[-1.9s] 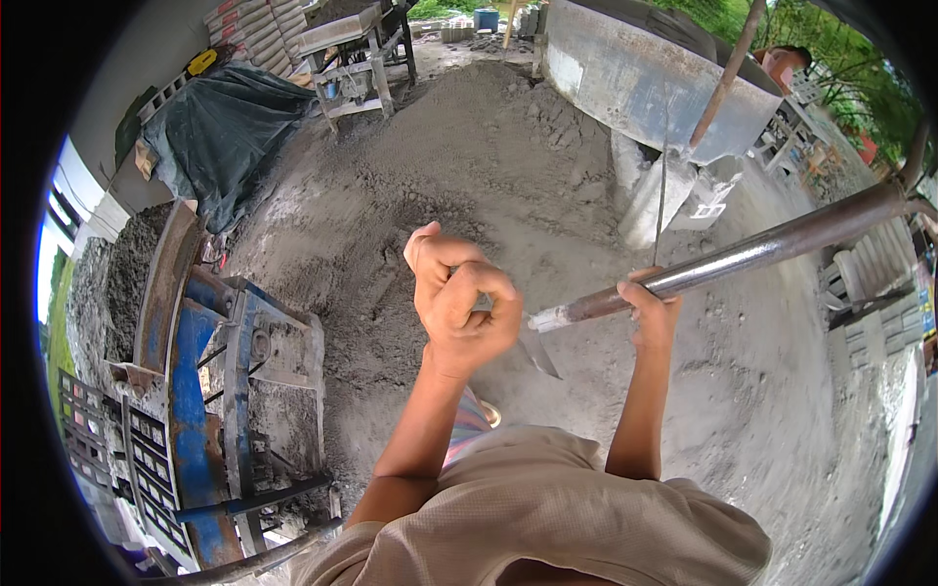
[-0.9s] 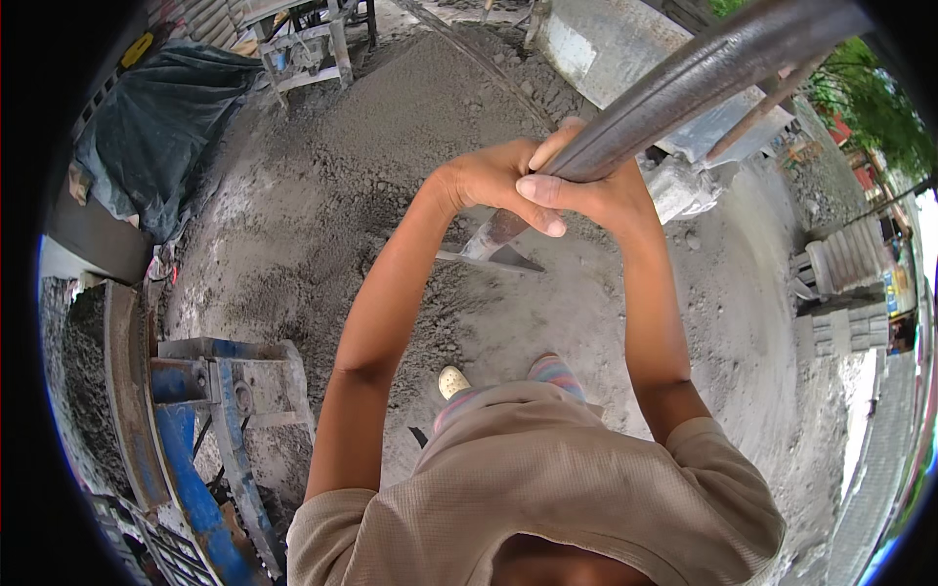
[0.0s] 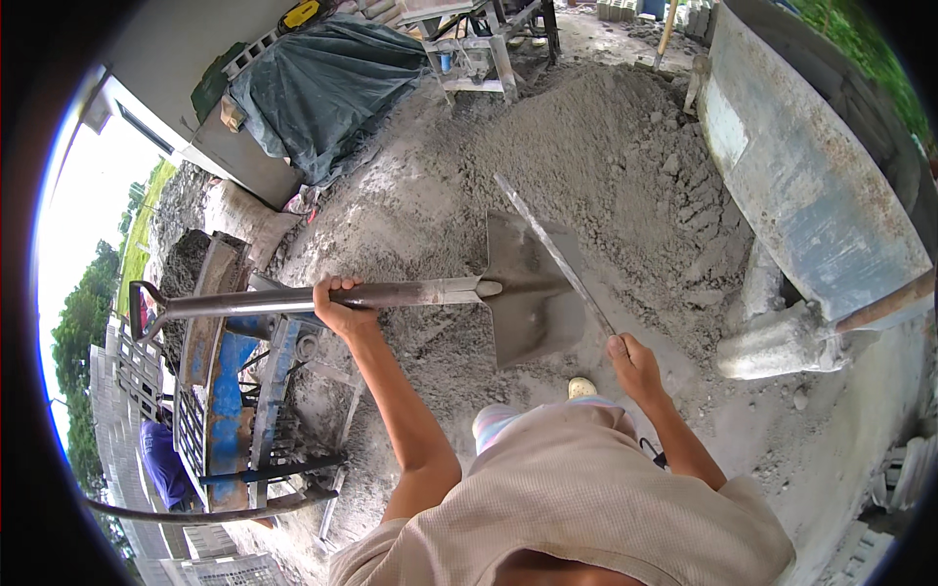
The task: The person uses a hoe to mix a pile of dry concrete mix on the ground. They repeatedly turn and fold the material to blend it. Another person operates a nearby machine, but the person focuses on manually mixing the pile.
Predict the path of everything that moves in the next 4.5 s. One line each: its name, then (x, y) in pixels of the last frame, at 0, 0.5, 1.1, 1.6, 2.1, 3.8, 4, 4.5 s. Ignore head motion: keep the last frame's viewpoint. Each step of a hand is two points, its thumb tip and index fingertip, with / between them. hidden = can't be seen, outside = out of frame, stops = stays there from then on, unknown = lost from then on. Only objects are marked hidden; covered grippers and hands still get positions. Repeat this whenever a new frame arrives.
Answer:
metal shovel with D-shaped handle: (374, 294) (334, 329) (304, 363) (309, 383) (296, 414) (410, 459) (470, 503) outside
thin flat metal scraper bar: (555, 253) (520, 169) (576, 198) (664, 236) (569, 291) (718, 482) (742, 485) (659, 350)
left hand: (324, 274)/(326, 281) (304, 320)/(312, 327) (271, 360)/(282, 366) (274, 382)/(284, 386) (266, 458)/(272, 441) (434, 448)/(423, 450) (499, 503)/(490, 498) (543, 569)/(531, 573)
right hand: (613, 336)/(611, 347) (562, 299)/(564, 307) (528, 295)/(523, 313) (574, 269)/(560, 285) (556, 325)/(554, 338) (689, 499)/(691, 504) (739, 510)/(741, 513) (710, 376)/(709, 377)

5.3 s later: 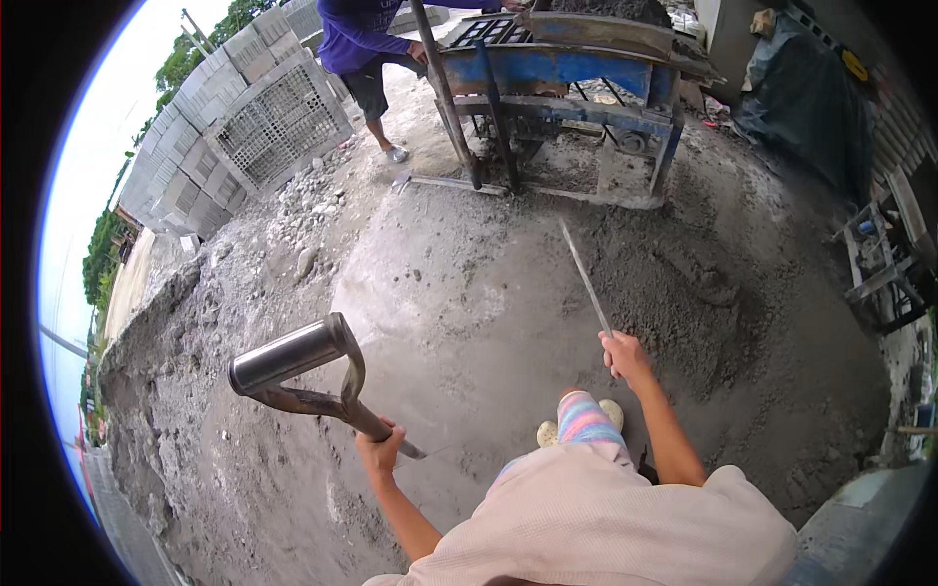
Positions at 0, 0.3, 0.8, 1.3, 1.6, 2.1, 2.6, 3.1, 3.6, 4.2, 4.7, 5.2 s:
metal shovel with D-shaped handle: (366, 423) (310, 399) (265, 395) (226, 283) (248, 248) (272, 189) (308, 132) (366, 77) (387, 72) (408, 52) (396, 64) (347, 98)
thin flat metal scraper bar: (586, 280) (543, 254) (329, 187) (380, 214) (357, 190) (321, 121) (369, 111) hidden hidden hidden hidden hidden
left hand: (395, 423)/(385, 421) (341, 401)/(331, 398) (283, 382)/(277, 387) (237, 283)/(235, 287) (256, 252)/(255, 255) (269, 198)/(270, 199) (302, 138)/(301, 139) (356, 83)/(356, 83) (372, 75)/(372, 76) (395, 55)/(395, 55) (389, 62)/(393, 63) (350, 90)/(352, 93)
right hand: (603, 336)/(598, 343) (558, 281)/(563, 294) (354, 201)/(360, 208) (381, 212)/(392, 214) (361, 191)/(367, 196) (324, 124)/(321, 128) (367, 113)/(365, 115) (425, 82)/(423, 83) (444, 65)/(445, 71) (450, 78)/(454, 81) (360, 98)/(357, 104) (326, 98)/(328, 106)

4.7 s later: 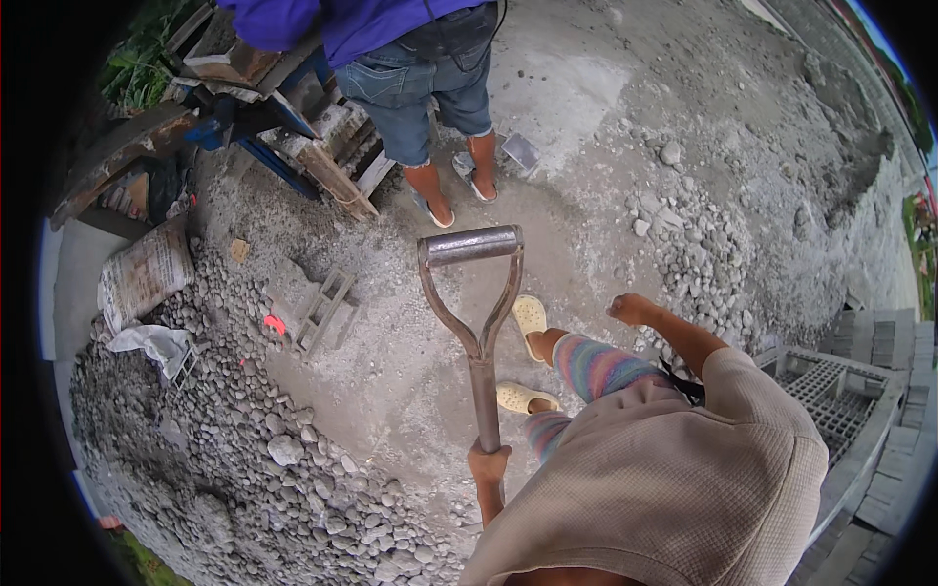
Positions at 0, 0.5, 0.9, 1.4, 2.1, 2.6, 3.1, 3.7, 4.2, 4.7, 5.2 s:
metal shovel with D-shaped handle: (487, 425) (644, 290) (730, 181) (705, 71) (624, 10) outside outside outside outside outside outside
left hand: (507, 447)/(498, 444) (636, 308)/(629, 301) (727, 181)/(719, 180) (714, 80)/(706, 85) (642, 18)/(638, 22) outside outside outside outside outside outside
right hand: (610, 315)/(618, 311) (705, 297)/(695, 291) (772, 188)/(762, 191) (777, 178)/(776, 186) (679, 11)/(680, 15) outside outside outside outside outside outside

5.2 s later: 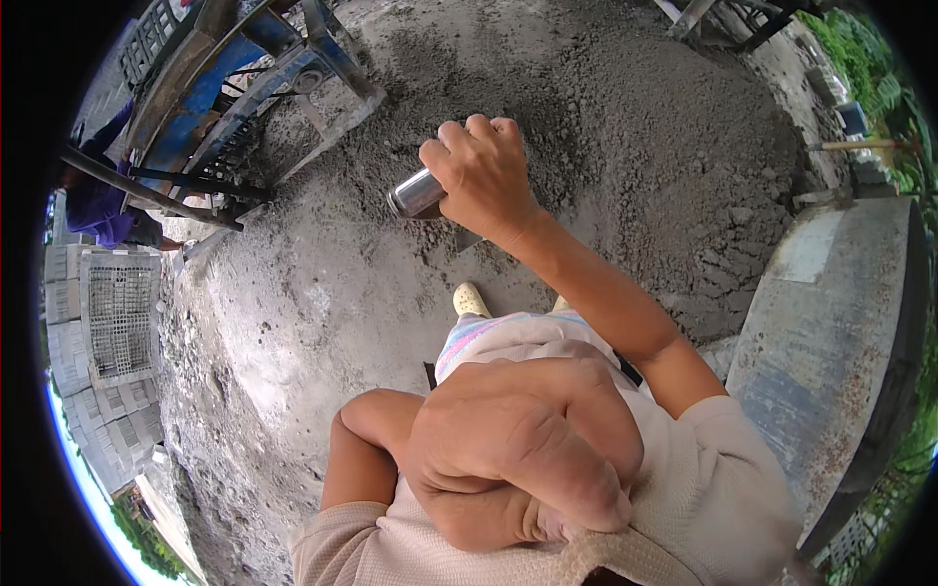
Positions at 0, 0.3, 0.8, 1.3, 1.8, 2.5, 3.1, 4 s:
metal shovel with D-shaped handle: (432, 202) (421, 195) (420, 194) (436, 219) (477, 200) (462, 187) (448, 163) (504, 211)
left hand: (592, 530)/(608, 524) outside (297, 573)/outside (467, 549)/(513, 539) (499, 191)/(471, 158) (488, 180)/(460, 158) (480, 150)/(450, 129) (516, 198)/(486, 165)
right hand: (446, 171)/(439, 169) (432, 157)/(422, 152) (437, 158)/(422, 147) (453, 182)/(446, 178) (451, 213)/(458, 196) (429, 208)/(439, 184) (417, 185)/(427, 162) (469, 207)/(479, 190)

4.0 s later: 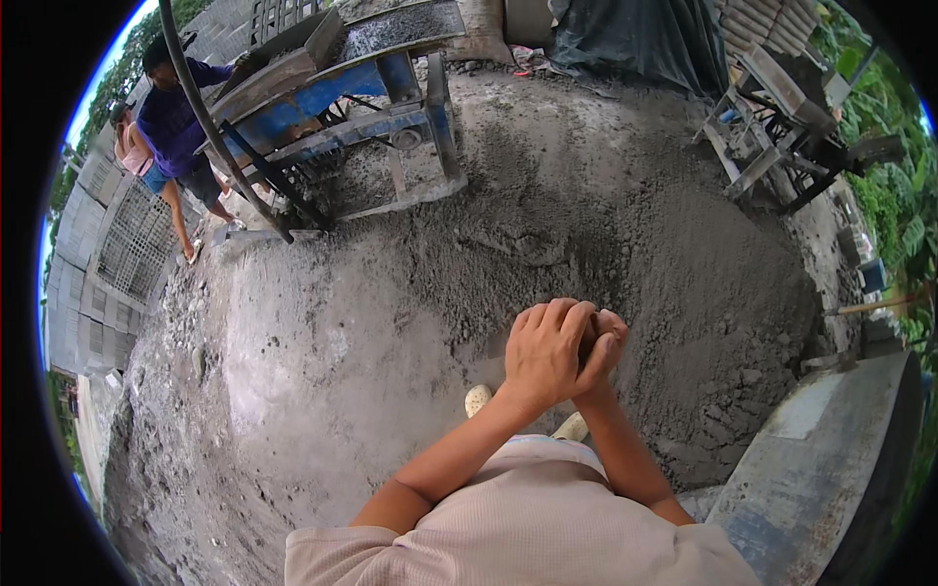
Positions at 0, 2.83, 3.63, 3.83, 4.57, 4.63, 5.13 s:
metal shovel with D-shaped handle: (586, 344) (569, 322) (569, 307) (588, 302) (555, 317) (552, 318) (525, 330)
left hand: (604, 339)/(590, 307) (600, 311)/(569, 295) (597, 293)/(570, 286) (592, 283)/(575, 278) (543, 282)/(510, 256) (543, 285)/(503, 263) (552, 297)/(496, 287)
right hand: (553, 330)/(567, 320) (780, 369)/(801, 292) unknown

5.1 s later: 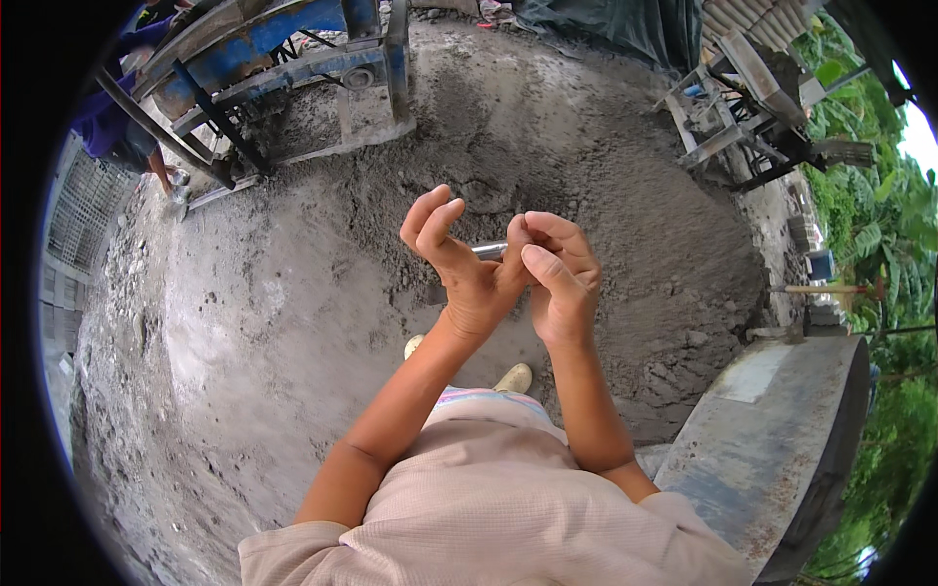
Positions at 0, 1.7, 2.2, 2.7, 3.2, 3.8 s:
left hand: (516, 222)/(459, 203) (530, 225)/(466, 207) (530, 225)/(472, 205) (531, 226)/(467, 204) (531, 232)/(474, 210) (532, 234)/(476, 211)
right hand: (532, 251)/(531, 218) (530, 266)/(531, 228) (528, 263)/(520, 237) (525, 264)/(522, 231) (526, 260)/(522, 240) (528, 259)/(521, 243)

